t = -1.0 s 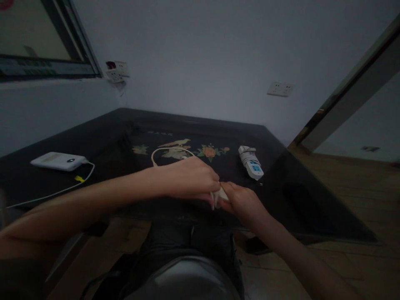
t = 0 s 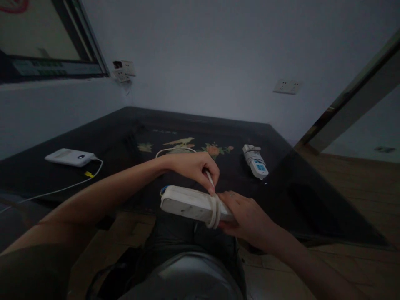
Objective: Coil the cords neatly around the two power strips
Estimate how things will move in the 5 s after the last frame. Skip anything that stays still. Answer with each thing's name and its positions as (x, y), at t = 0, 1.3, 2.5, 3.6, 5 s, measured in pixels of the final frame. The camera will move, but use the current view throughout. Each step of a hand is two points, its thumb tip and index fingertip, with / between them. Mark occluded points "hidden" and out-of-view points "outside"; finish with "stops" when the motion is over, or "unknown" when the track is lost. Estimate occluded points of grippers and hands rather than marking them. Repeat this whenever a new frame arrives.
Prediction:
white power strip with beige cord: (198, 206) (204, 194) (221, 180) (251, 172) (217, 198)
left hand: (213, 196)/(211, 195) (224, 174)/(216, 184) (216, 187)/(216, 203) (221, 205)/(213, 206) (229, 177)/(214, 183)
right hand: (219, 223)/(213, 203) (236, 205)/(228, 186) (245, 198)/(244, 187) (263, 193)/(261, 170) (238, 220)/(237, 204)

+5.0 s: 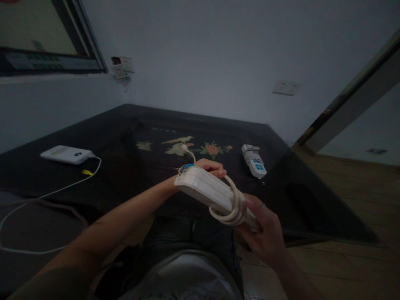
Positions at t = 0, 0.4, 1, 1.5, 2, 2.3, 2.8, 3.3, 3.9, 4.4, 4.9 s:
white power strip with beige cord: (217, 196) (221, 180) (290, 142) (268, 146) (251, 145) (234, 167) (217, 191) (206, 200) (201, 200) (202, 195) (200, 192)
left hand: (229, 176)/(214, 181) (231, 168)/(223, 177) (213, 160)/(212, 166) (215, 183)/(213, 185) (217, 184)/(212, 186) (215, 180)/(211, 185) (214, 179)/(206, 183) (217, 188)/(215, 199) (222, 171)/(220, 173) (174, 185)/(176, 173) (204, 200)/(203, 179)
right hand: (237, 218)/(237, 202) (243, 207)/(247, 191) (282, 173)/(339, 146) (269, 167)/(293, 144) (260, 166)/(262, 144) (251, 184)/(235, 163) (239, 204)/(220, 188) (235, 214)/(221, 194) (228, 222)/(213, 195) (222, 217)/(213, 187) (216, 215)/(216, 179)

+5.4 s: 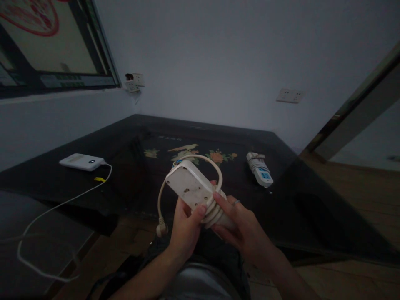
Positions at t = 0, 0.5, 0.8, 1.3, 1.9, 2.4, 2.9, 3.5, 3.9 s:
white power strip with beige cord: (201, 196) (201, 199) (203, 204) (211, 213) (222, 211) (222, 203) (219, 202) (257, 181) (251, 182)
left hand: (206, 204)/(200, 189) (205, 206)/(199, 190) (208, 212)/(200, 196) (205, 188)/(211, 173) (226, 178)/(229, 177) unknown
right hand: (214, 226)/(211, 194) (210, 237)/(213, 191) (206, 241)/(213, 191) (226, 253)/(232, 207) (234, 243)/(239, 210) (231, 242)/(256, 197) (230, 238)/(237, 197) (256, 198)/(274, 174) (249, 197)/(259, 177)

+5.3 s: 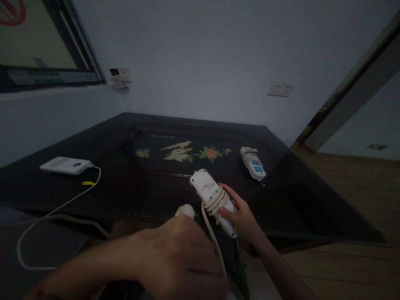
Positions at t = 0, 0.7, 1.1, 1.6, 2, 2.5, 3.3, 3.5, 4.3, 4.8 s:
white power strip with beige cord: (213, 200) (188, 228) (196, 223) (213, 199) (228, 191) (233, 189) (210, 199) (213, 196) (208, 199) (207, 202)
left hand: (224, 295)/(212, 288) (211, 178)/(202, 183) (212, 182)/(199, 192) (204, 195)/(199, 206) (200, 212)/(205, 213) (193, 211)/(192, 199) (211, 223)/(215, 195) (212, 209)/(205, 183) (208, 195)/(210, 193) (218, 207)/(216, 183)
right hand: (218, 209)/(219, 185) (203, 258)/(196, 216) (208, 257)/(209, 212) (217, 229)/(229, 193) (231, 213)/(242, 186) (233, 207)/(243, 182) (215, 218)/(216, 193) (216, 215)/(220, 191) (209, 220)/(216, 195) (207, 227)/(208, 208)

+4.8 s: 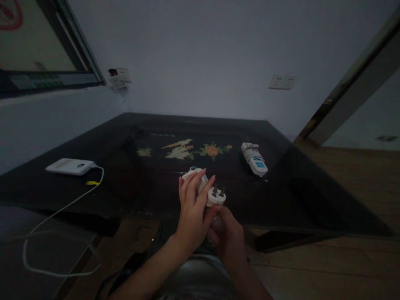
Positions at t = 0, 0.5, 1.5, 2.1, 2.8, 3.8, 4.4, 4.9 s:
left hand: (217, 203)/(215, 179) (211, 200)/(209, 178) (189, 195)/(195, 181) (200, 205)/(202, 191) (197, 202)/(199, 186) (170, 180)/(181, 182) (182, 188)/(188, 185) (202, 189)/(203, 193)
right hand: (207, 223)/(208, 204) (202, 226)/(209, 201) (200, 217)/(225, 187) (202, 211)/(218, 183) (201, 214)/(215, 184) (205, 215)/(222, 190) (209, 212)/(227, 187) (210, 211)/(224, 187)

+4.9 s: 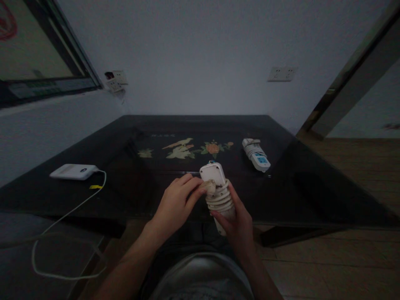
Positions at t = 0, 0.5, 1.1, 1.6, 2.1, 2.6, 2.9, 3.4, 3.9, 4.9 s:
white power strip with beige cord: (217, 195) (215, 196) (215, 198) (213, 197) (214, 194) (213, 198) (211, 199) (211, 200) (213, 194) (213, 192)
left hand: (205, 188)/(206, 192) (207, 189)/(208, 193) (207, 187)/(207, 195) (204, 186)/(204, 193) (207, 188)/(206, 185) (205, 183)/(205, 191) (203, 182)/(205, 190) (203, 181)/(203, 176) (203, 191)/(204, 175) (207, 197)/(210, 182)
right hand: (215, 209)/(228, 184) (213, 212)/(223, 185) (214, 215)/(220, 185) (213, 215)/(219, 184) (210, 210)/(221, 180) (211, 214)/(218, 184) (210, 215)/(216, 185) (208, 216)/(215, 186) (209, 210)/(219, 183) (209, 207)/(220, 179)

